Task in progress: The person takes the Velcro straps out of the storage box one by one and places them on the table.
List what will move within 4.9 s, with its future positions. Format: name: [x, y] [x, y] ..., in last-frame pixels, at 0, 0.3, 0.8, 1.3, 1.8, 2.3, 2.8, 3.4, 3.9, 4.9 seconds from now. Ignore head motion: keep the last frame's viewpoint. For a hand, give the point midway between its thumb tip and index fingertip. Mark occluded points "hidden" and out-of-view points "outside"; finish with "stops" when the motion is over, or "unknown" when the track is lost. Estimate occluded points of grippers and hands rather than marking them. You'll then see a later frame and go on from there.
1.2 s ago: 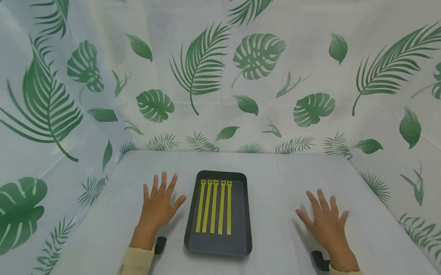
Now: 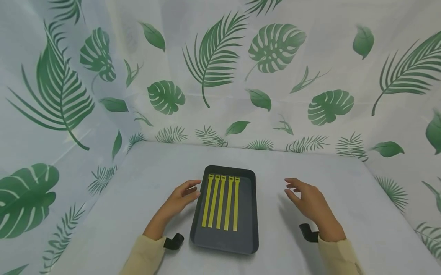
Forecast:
yellow Velcro strap: [207, 201] [207, 201] [207, 201] [207, 201] [207, 201] [207, 201] [207, 201] [207, 201] [206, 200] [210, 182]
right hand: [292, 187] [284, 185] [267, 182] [249, 177] [237, 179] [227, 183] [219, 184] [215, 188] [215, 189] [217, 180]

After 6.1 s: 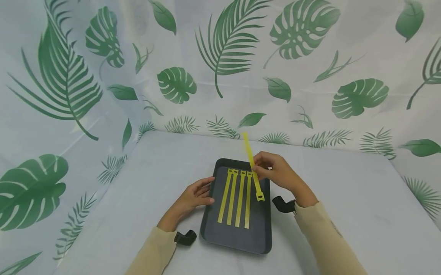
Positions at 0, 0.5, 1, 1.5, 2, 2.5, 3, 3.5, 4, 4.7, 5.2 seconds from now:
yellow Velcro strap: [253, 167] [275, 170] [289, 183] [288, 198] [291, 198] [269, 184] stops
right hand: [259, 168] [279, 171] [289, 181] [289, 195] [290, 199] [289, 194] [282, 182] [272, 175] [261, 170] [242, 176] [234, 179]

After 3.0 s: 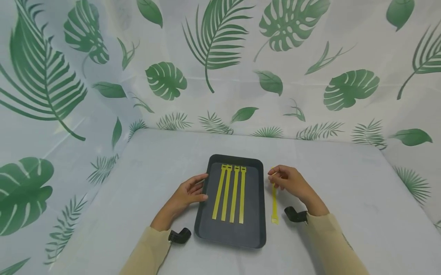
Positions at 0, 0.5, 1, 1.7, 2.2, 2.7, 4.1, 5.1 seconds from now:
yellow Velcro strap: [219, 192] [219, 192] [219, 192] [219, 192] [219, 192] [219, 192] [217, 182] [228, 166]
right hand: [275, 176] [265, 170] [254, 165] [235, 172] [228, 176] [225, 180] [226, 179] [240, 169]

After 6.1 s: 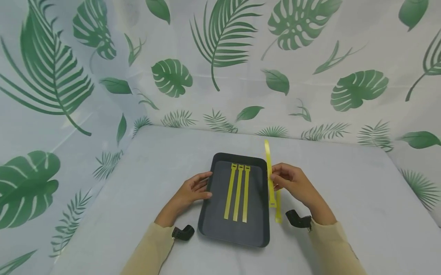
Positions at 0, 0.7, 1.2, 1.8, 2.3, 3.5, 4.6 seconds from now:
yellow Velcro strap: [270, 174] [289, 187] [291, 197] [291, 196] [278, 188] stops
right hand: [276, 176] [292, 185] [294, 193] [296, 194] [293, 186] [265, 174] [242, 175]

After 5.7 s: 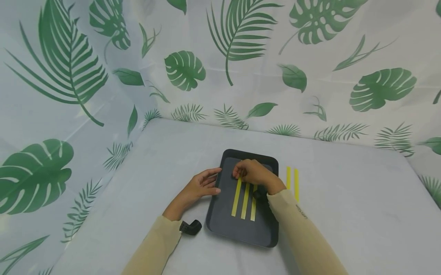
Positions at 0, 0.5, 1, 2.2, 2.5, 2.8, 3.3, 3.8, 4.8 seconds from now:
yellow Velcro strap: [238, 189] [237, 188] [238, 175] [256, 164] [266, 165] [276, 166] [295, 173] [305, 187] [308, 200]
right hand: [246, 178] [245, 178] [246, 174] [263, 165] [272, 165] [283, 164] [301, 170] [311, 182] [316, 195]

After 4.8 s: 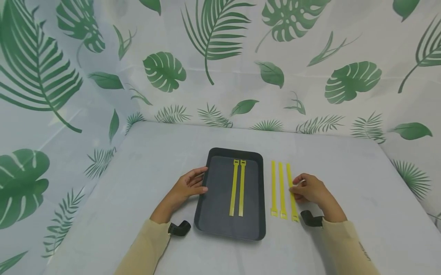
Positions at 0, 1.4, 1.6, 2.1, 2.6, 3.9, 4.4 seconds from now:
right hand: [299, 187] [280, 176] [277, 174] [267, 169] [255, 168] [241, 178] [240, 178]

